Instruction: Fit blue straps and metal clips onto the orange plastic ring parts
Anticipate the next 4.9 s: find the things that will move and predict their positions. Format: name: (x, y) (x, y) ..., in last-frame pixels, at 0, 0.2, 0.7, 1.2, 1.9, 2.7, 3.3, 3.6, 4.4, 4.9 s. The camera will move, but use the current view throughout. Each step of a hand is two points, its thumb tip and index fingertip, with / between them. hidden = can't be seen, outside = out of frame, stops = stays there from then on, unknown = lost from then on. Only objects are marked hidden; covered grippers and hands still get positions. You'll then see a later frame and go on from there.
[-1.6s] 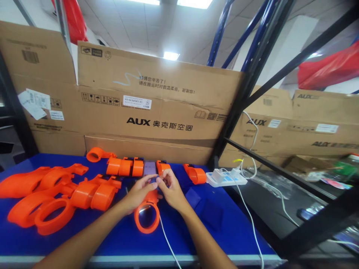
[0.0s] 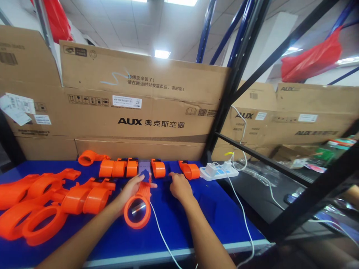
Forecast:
orange ring tape dispenser: (138, 207) (138, 207) (138, 208) (138, 208) (140, 203) (146, 202) (154, 184) (155, 184) (155, 184) (152, 183)
large blue plastic cover: hidden hidden hidden (175, 177) (174, 162) (156, 173) (158, 171) (158, 172) (157, 172) (156, 175)
left hand: (145, 174)/(151, 173) (145, 175)/(151, 173) (146, 176)/(152, 174) (146, 176)/(151, 174) (142, 174)/(150, 172) (140, 177)/(146, 170) (141, 175)/(139, 166) (142, 174)/(140, 166) (141, 175)/(139, 165) (139, 175)/(137, 162)
right hand: (175, 182)/(170, 175) (173, 178)/(171, 172) (169, 180)/(169, 176) (175, 179)/(171, 172) (179, 165)/(178, 161) (155, 178)/(155, 161) (160, 175)/(157, 164) (158, 177)/(155, 167) (157, 177)/(154, 165) (154, 183)/(155, 167)

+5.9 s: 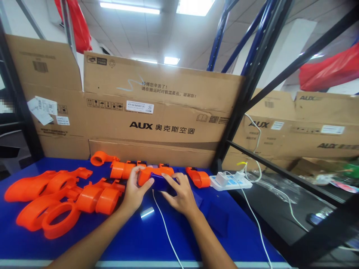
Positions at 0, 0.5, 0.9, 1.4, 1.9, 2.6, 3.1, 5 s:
orange ring tape dispenser: (154, 177) (154, 177) (162, 189) (164, 191) (157, 181) (149, 187) (127, 187) (96, 198)
orange ring tape dispenser: (108, 200) (108, 200) (108, 200) (108, 200) (108, 200) (108, 197) (109, 189) (83, 189)
orange ring tape dispenser: (90, 197) (90, 197) (90, 197) (90, 197) (90, 197) (89, 187) (89, 184) (72, 183)
large blue plastic cover: (161, 183) (161, 183) (165, 180) (174, 186) hidden hidden hidden hidden
small blue plastic flap: hidden hidden hidden (159, 177) (150, 171) hidden hidden hidden
left hand: (152, 178)/(145, 167) (151, 177)/(144, 166) (151, 179)/(150, 169) (156, 182)/(154, 177) (147, 171)/(146, 172) (114, 205)/(120, 187) (115, 192)/(115, 182) unknown
right hand: (163, 189)/(163, 172) (163, 189)/(164, 171) (167, 185)/(165, 172) (174, 176)/(162, 185) (163, 191)/(160, 179) (167, 177)/(167, 188) (137, 186)/(136, 193) (100, 210)/(100, 216)

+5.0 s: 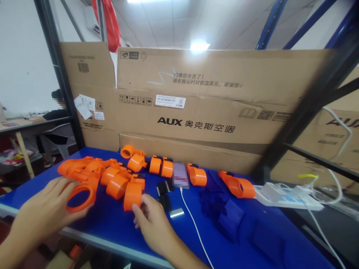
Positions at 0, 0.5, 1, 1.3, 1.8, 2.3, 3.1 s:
orange ring tape dispenser: (134, 194) (135, 191) hidden hidden hidden hidden (139, 205)
orange ring tape dispenser: hidden (114, 193) (158, 199) (162, 204) (162, 199) (171, 184) (191, 186)
orange ring tape dispenser: hidden (108, 163) (141, 174) (142, 182) (128, 194) hidden hidden
right hand: (134, 205)/(134, 210) (129, 201)/(127, 197) (157, 209)/(154, 195) (171, 211)/(163, 201) (174, 214)/(172, 205) (188, 185)/(179, 181) (191, 176)/(192, 165)

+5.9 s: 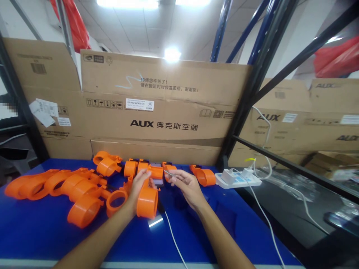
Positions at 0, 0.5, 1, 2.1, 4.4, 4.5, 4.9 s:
silver metal blade: (169, 173) (170, 171) (170, 172) (167, 171) hidden (148, 163) (149, 164)
right hand: (172, 177)/(170, 172) (174, 172)/(174, 172) (175, 173)/(174, 176) (173, 173)/(171, 172) (159, 207)/(163, 204) (160, 207)/(163, 204) (163, 199)/(163, 197)

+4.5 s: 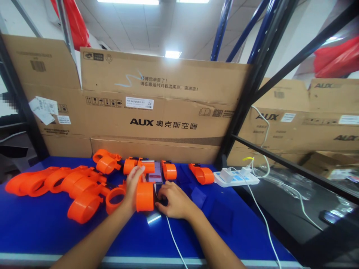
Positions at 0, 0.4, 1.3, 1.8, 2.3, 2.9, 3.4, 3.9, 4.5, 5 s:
orange ring tape dispenser: (145, 191) (146, 193) (157, 204) (160, 206) (150, 194) (146, 195) (146, 195) (147, 197) (157, 208) (159, 210)
silver metal blade: (148, 161) (149, 162) (161, 171) (163, 172) (155, 164) (155, 164) (155, 165) (155, 164) (158, 174) (157, 175)
black plastic clip: (161, 200) (163, 195) (165, 175) (165, 176) (156, 169) (155, 170) (155, 170) (155, 169) (159, 178) (158, 179)
small blue plastic flap: hidden hidden hidden hidden hidden (174, 188) (173, 189) (175, 176) (169, 175) (165, 184)
left hand: (145, 167)/(142, 173) (146, 168)/(143, 172) (160, 178)/(158, 173) (162, 180)/(160, 175) (151, 170)/(151, 177) (149, 168)/(148, 177) (150, 170)/(147, 177) (150, 169)/(151, 177) (162, 181)/(160, 178) (163, 182)/(161, 180)
right hand: (159, 204)/(162, 202) (162, 196)/(162, 194) (167, 178)/(167, 172) (166, 178)/(167, 173) (175, 177)/(172, 177) (172, 191)/(170, 188) (173, 190)/(170, 188) (173, 174)/(173, 177) (169, 175)/(172, 172) (168, 182)/(171, 186)

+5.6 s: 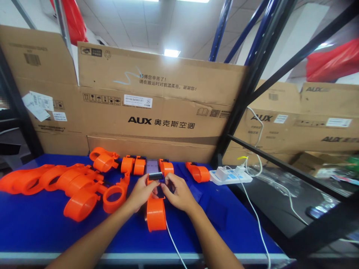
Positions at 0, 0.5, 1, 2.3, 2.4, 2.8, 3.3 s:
orange ring tape dispenser: (156, 208) (157, 210) (158, 219) (154, 191) (152, 189) (151, 195) (152, 196)
small blue plastic flap: (162, 188) (162, 191) hidden (142, 167) (139, 164) (142, 167) (143, 167)
large blue plastic cover: hidden hidden hidden hidden (183, 175) (183, 180) (180, 167)
left hand: (160, 180)/(159, 179) (164, 185)/(159, 176) (168, 193)/(160, 169) (146, 166)/(153, 168) (142, 164)/(152, 166) (144, 164)/(153, 170) (146, 165)/(154, 168)
right hand: (163, 184)/(168, 187) (166, 186)/(169, 187) (167, 175)/(162, 172) (183, 169)/(182, 166) (182, 172)/(181, 169) (181, 177)/(183, 179) (187, 168)/(187, 164)

